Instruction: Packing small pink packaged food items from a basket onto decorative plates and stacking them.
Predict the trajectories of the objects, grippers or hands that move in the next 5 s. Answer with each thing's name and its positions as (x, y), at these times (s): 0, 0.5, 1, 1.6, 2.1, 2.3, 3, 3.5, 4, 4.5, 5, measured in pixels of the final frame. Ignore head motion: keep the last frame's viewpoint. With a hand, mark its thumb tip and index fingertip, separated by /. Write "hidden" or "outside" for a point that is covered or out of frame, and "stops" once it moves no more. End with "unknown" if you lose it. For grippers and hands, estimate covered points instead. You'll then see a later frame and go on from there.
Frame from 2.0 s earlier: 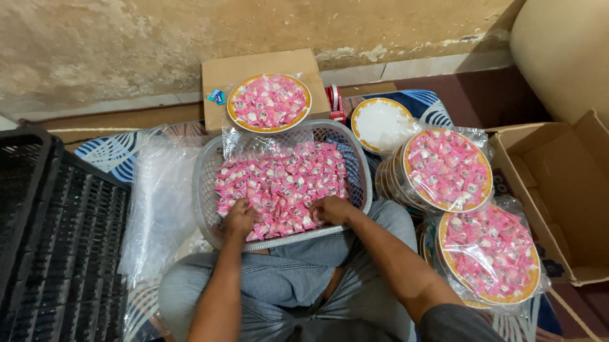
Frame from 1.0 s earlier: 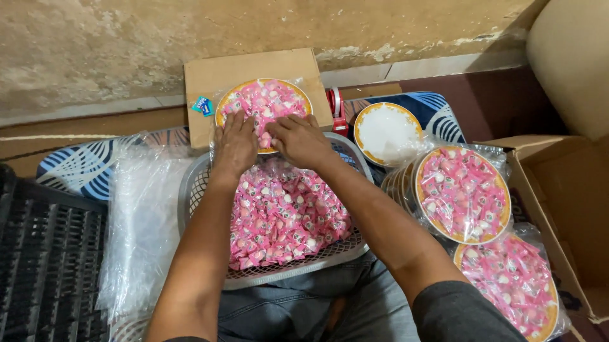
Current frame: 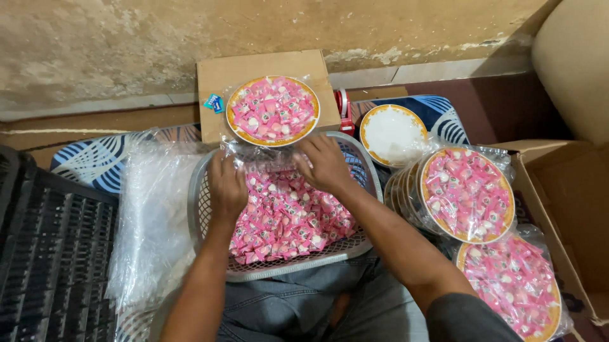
left hand: (242, 167)/(236, 153) (269, 243)/(275, 236) (264, 235)/(266, 226) (262, 231)/(265, 227) (248, 204)/(248, 199) (247, 188)/(246, 183) (232, 141)/(228, 144) (276, 238)/(278, 229) (265, 229)/(265, 222) (259, 222)/(258, 216) (232, 176)/(231, 171)
right hand: (295, 157)/(296, 145) (325, 242)/(322, 231) (332, 224)/(321, 209) (335, 208)/(330, 198) (331, 210)/(332, 191) (329, 198)/(329, 191) (325, 139)/(328, 143) (316, 235)/(312, 228) (321, 236)/(316, 225) (321, 227)/(315, 217) (326, 159)/(325, 154)

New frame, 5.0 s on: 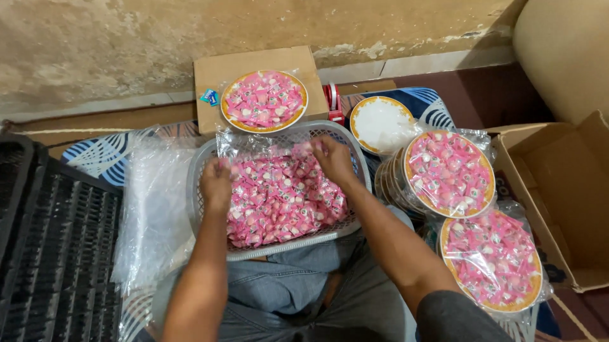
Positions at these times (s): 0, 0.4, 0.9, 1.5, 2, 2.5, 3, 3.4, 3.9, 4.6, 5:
left hand: (225, 167)/(225, 163) (250, 109)/(247, 98) (249, 186)/(243, 187) (263, 231)/(267, 224) (254, 222)/(261, 213) (242, 211)/(238, 196) (244, 122)/(243, 99) (236, 116)/(229, 100) (269, 230)/(260, 212) (266, 224)/(268, 219) (262, 220)/(262, 214)
right hand: (312, 147)/(311, 143) (287, 109)/(283, 96) (323, 177)/(324, 179) (318, 214)/(315, 210) (319, 207)/(312, 198) (323, 200)/(319, 193) (285, 112)/(282, 102) (298, 102)/(295, 89) (315, 216)/(315, 201) (327, 210)/(319, 199) (326, 207)/(321, 198)

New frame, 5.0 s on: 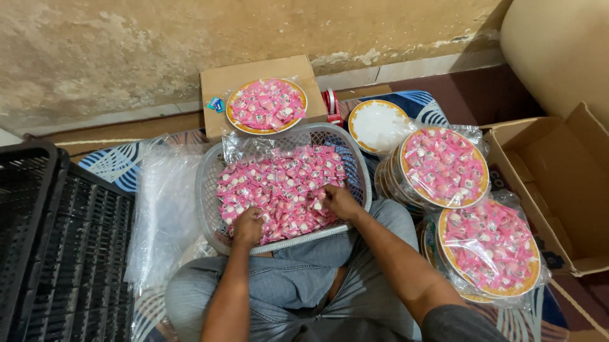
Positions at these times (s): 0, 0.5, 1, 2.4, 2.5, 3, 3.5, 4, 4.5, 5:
orange-rimmed plate of pink candies in clear bag: (266, 105) (266, 105) (266, 105) (265, 114) (266, 114) (265, 117) (267, 119) (266, 118) (269, 123) (268, 127)
left hand: (263, 218)/(262, 214) (252, 204)/(254, 199) (240, 116)/(239, 112) (227, 129)/(219, 118) (227, 129)/(220, 117) (227, 133)/(221, 117) (228, 132)/(221, 126) (241, 140)/(234, 122) (240, 144)/(229, 134) (237, 147)/(230, 145)
right hand: (324, 204)/(319, 195) (322, 187)/(321, 179) (280, 107)/(278, 94) (305, 110)/(303, 102) (305, 110)/(304, 103) (305, 112)/(305, 100) (308, 114)/(309, 110) (299, 122)/(306, 111) (297, 130)/(307, 117) (296, 136)/(308, 123)

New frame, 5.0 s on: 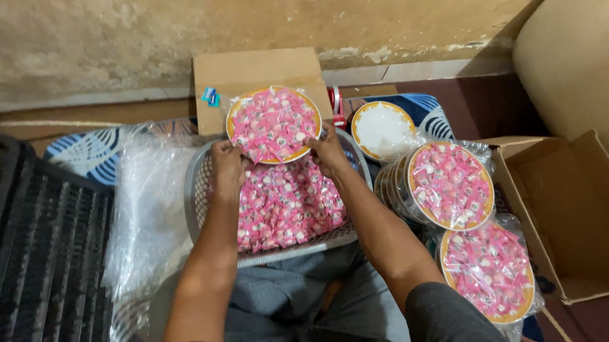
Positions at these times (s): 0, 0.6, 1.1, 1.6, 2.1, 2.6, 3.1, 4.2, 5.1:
orange-rimmed plate of pink candies in clear bag: (274, 124) (276, 132) (273, 136) (278, 135) (280, 125) (277, 127) (276, 128) (282, 127) (289, 125)
left hand: (238, 143)/(231, 139) (241, 153)/(236, 148) (246, 146)/(235, 151) (237, 154)/(243, 158) (252, 164)/(256, 161) (275, 159)/(263, 146) (272, 158)/(258, 150) (266, 154)/(266, 153) (245, 190)/(253, 181)
right hand: (305, 138)/(319, 124) (310, 147)/(323, 132) (310, 154)/(321, 137) (312, 151)/(324, 138) (308, 147)/(323, 136) (304, 147)/(318, 138) (325, 141)/(319, 152) (317, 141)/(311, 141) (323, 147)/(324, 136)

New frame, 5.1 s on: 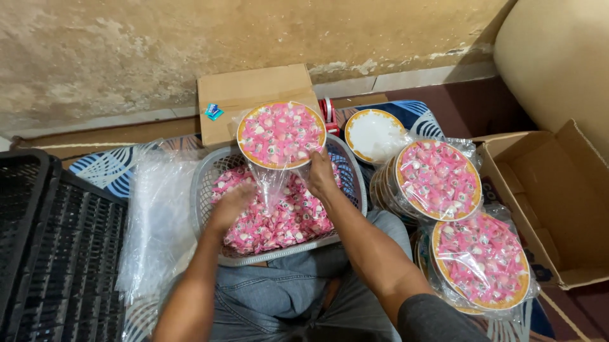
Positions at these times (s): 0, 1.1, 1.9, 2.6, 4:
orange-rimmed plate of pink candies in clear bag: (282, 135) (263, 144) (272, 132) (269, 131) (269, 179)
left hand: (244, 195)/(252, 187) (240, 166)/(226, 155) (245, 176)/(245, 171) (239, 171)/(244, 167) (220, 198)/(232, 191)
right hand: (314, 152)/(315, 143) (301, 155)/(297, 158) (300, 148)/(298, 142) (308, 160)/(305, 156) (307, 196)/(310, 180)

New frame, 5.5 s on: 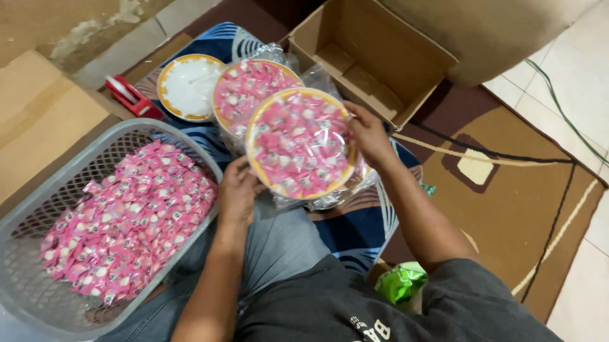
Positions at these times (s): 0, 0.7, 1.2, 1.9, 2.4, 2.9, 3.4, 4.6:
orange-rimmed plate of pink candies in clear bag: (303, 143) (326, 148) (328, 147) (307, 153) stops
empty white plate with orange rim: (192, 86) (192, 86) (192, 86) (192, 86) (192, 87) (161, 84) outside outside
left hand: (254, 169)/(248, 157) (290, 169)/(281, 155) (251, 164)/(245, 152) (17, 245)/(17, 242) (36, 224)/(44, 225) (26, 250)/(39, 246) (13, 263)/(20, 262) outside
right hand: (347, 122)/(342, 104) (363, 131)/(363, 117) (338, 114)/(342, 92) (187, 117)/(189, 108) (198, 116)/(201, 117) (173, 99)/(170, 94) (54, 121)/(44, 121) (18, 324)/outside

